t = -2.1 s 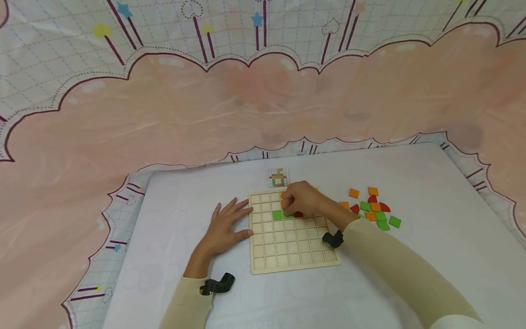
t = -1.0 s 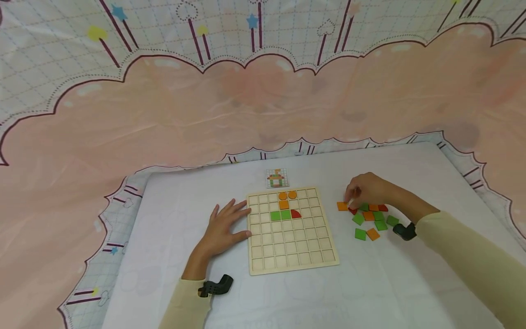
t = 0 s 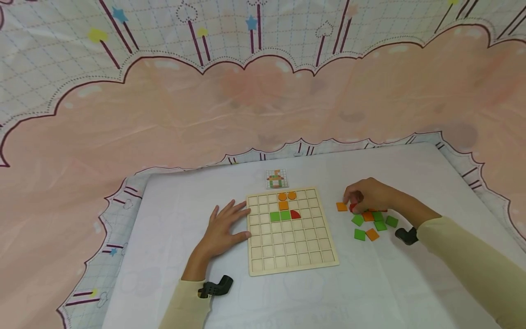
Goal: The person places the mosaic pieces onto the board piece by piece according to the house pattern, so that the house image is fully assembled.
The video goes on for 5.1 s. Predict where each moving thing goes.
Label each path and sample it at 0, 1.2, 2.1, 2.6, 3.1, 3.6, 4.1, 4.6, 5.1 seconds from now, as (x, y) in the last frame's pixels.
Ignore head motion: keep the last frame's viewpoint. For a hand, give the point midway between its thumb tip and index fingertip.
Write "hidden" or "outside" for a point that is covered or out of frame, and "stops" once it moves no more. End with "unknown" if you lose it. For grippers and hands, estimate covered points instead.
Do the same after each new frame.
red quarter-circle tile: (353, 207) (279, 211) (265, 218) stops
right hand: (342, 209) (274, 209) (260, 216) (262, 217) (275, 214) (299, 209) (329, 201) (357, 195) (362, 199)

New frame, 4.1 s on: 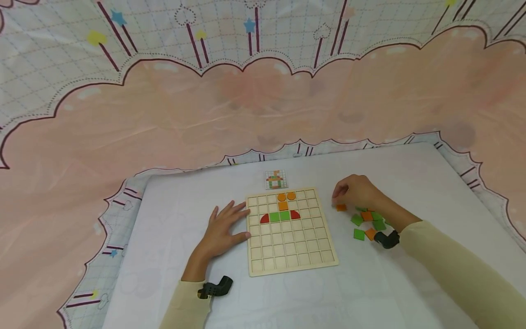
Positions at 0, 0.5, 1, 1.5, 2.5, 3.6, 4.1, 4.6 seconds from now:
red quarter-circle tile: (368, 200) (368, 200) (367, 199) (362, 199) (313, 218) (306, 223) stops
right hand: (328, 201) (356, 195) (361, 199) (351, 199) (307, 217) (302, 225) (315, 219) (339, 193)

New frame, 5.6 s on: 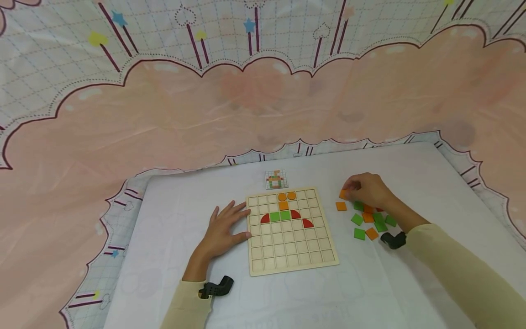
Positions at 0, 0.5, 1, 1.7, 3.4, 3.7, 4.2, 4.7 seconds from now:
orange square tile: (344, 194) (325, 198) (309, 209) (297, 224) stops
right hand: (338, 192) (320, 196) (303, 207) (291, 220) (316, 219) (334, 200) (359, 184) (361, 189)

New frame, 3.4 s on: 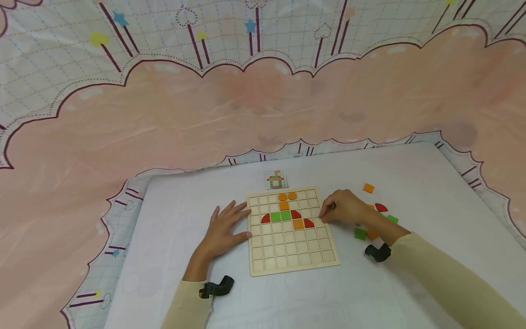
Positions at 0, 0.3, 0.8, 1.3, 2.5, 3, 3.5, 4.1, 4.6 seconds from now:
orange square tile: (368, 188) (368, 188) (368, 188) (368, 188) (323, 199) (300, 210) (289, 222) (288, 226) (287, 227)
right hand: (316, 219) (335, 200) (360, 184) (362, 189) (317, 197) (294, 209) (284, 218) (281, 223) (282, 224)

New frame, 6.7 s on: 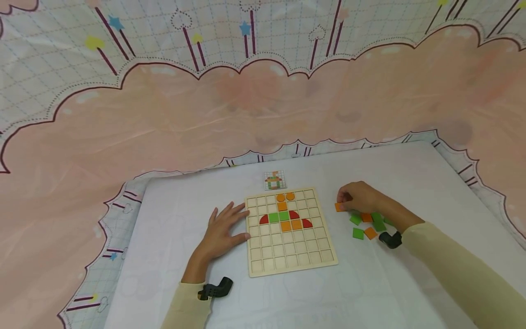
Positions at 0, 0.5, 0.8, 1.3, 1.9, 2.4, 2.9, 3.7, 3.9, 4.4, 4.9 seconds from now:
orange square tile: (339, 207) (334, 207) (314, 209) (285, 217) (275, 228) stops
right hand: (334, 206) (329, 206) (309, 206) (278, 214) (267, 224) (269, 226) (270, 226) (295, 221) (305, 218) (334, 204) (360, 207)

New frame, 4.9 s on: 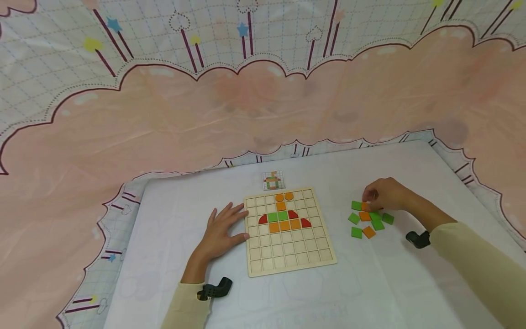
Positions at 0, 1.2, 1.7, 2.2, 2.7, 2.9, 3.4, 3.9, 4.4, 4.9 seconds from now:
orange square tile: (366, 207) (317, 209) (283, 218) (264, 225) (263, 229) stops
right hand: (358, 206) (312, 206) (277, 215) (259, 222) (257, 226) (257, 226) (258, 227) (268, 226) (294, 222) (322, 215)

